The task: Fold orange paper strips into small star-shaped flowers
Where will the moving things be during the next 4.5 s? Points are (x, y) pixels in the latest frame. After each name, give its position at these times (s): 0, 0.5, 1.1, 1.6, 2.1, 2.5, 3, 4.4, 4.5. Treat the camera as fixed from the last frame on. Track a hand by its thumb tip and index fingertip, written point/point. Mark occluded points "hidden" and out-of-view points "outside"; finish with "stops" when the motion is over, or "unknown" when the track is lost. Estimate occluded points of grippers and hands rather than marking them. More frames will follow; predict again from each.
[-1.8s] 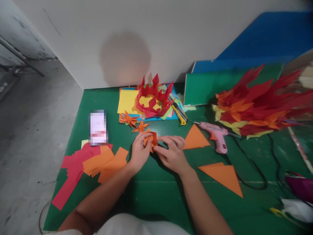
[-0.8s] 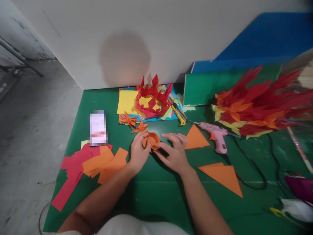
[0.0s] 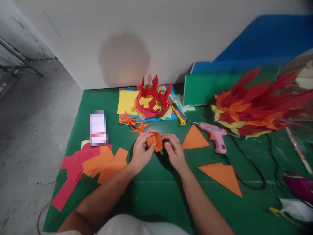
left hand: (154, 143)/(154, 135) (153, 142)/(153, 135) (152, 142)/(152, 135) (153, 143)/(157, 140) (152, 144)/(157, 141) (152, 142)/(152, 135) (157, 143)/(150, 139) (152, 138)/(150, 140) (150, 136)/(148, 138)
right hand: (164, 141)/(160, 141) (157, 145)/(163, 133) (156, 146)/(161, 133) (158, 144)/(162, 133) (158, 146)/(161, 135) (166, 139)/(162, 133) (157, 143)/(157, 138) (163, 142)/(160, 142) (158, 149)/(158, 138)

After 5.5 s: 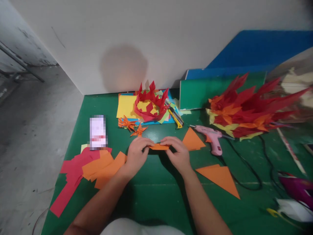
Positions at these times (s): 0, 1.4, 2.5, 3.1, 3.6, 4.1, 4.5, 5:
folded orange paper piece: (158, 147) (150, 149) stops
left hand: (149, 144)/(155, 147) (145, 166)/(148, 158) (152, 162)/(149, 158) (149, 156)/(150, 158) (151, 152)/(148, 156) (149, 151)/(148, 155) (148, 151)/(147, 151) (148, 151)/(145, 153)
right hand: (166, 145)/(160, 145) (151, 164)/(148, 150) (160, 158)/(156, 156) (159, 157)/(155, 157) (159, 151)/(157, 155) stops

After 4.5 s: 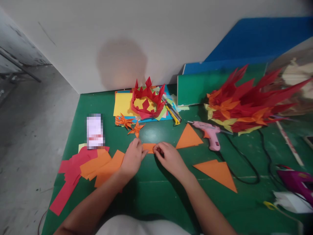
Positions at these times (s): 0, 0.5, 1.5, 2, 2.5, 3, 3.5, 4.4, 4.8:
right hand: (157, 149)/(156, 153) (157, 149)/(155, 153) (159, 150)/(155, 151) (157, 149)/(150, 143) (153, 145)/(151, 144) (156, 151)/(151, 147) stops

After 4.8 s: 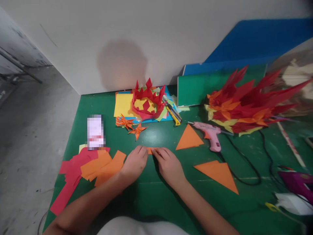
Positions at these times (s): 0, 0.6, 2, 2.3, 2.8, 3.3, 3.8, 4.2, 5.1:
folded orange paper piece: (150, 151) (154, 151) (155, 143) (156, 144) (155, 144) (155, 145) (155, 145) (155, 144) (152, 144)
left hand: (144, 154)/(148, 152) (145, 155)/(150, 149) (156, 142)/(153, 144) (155, 142)/(152, 147) (154, 143)/(151, 148) (153, 142)/(151, 149) (154, 143)/(152, 148) (157, 144)/(153, 147) (153, 143)/(153, 139)
right hand: (158, 156)/(150, 150) (159, 156)/(154, 149) (158, 143)/(157, 137) (157, 144)/(157, 138) (155, 145)/(155, 138) (154, 146)/(153, 141) (155, 145)/(154, 140) (155, 143)/(158, 133) (156, 146)/(156, 147)

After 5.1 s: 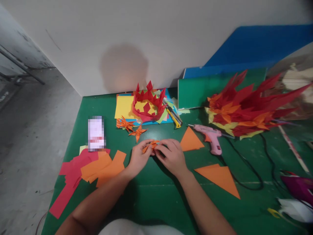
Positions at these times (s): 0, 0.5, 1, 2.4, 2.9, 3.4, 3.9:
right hand: (157, 148)/(156, 149) (156, 147)/(156, 150) (158, 147)/(157, 144) (155, 149)/(155, 149) (155, 150)/(155, 146) (156, 149)/(158, 142) (156, 148)/(156, 147)

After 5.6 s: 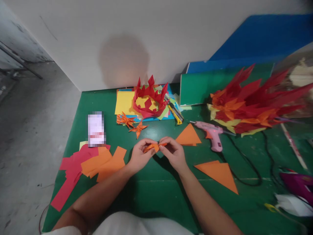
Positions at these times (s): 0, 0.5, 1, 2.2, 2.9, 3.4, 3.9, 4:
left hand: (159, 148)/(155, 145) (159, 147)/(154, 144) (159, 146)/(151, 143) (156, 146)/(153, 143) (158, 146)/(153, 144) (155, 146)/(147, 137) (155, 144)/(145, 135) (155, 143)/(144, 136)
right hand: (160, 145)/(161, 147) (159, 144)/(161, 148) (160, 142)/(160, 148) (157, 145)/(154, 141) (160, 146)/(159, 147) (158, 143)/(162, 142) (155, 145)/(161, 143) (154, 146)/(159, 143)

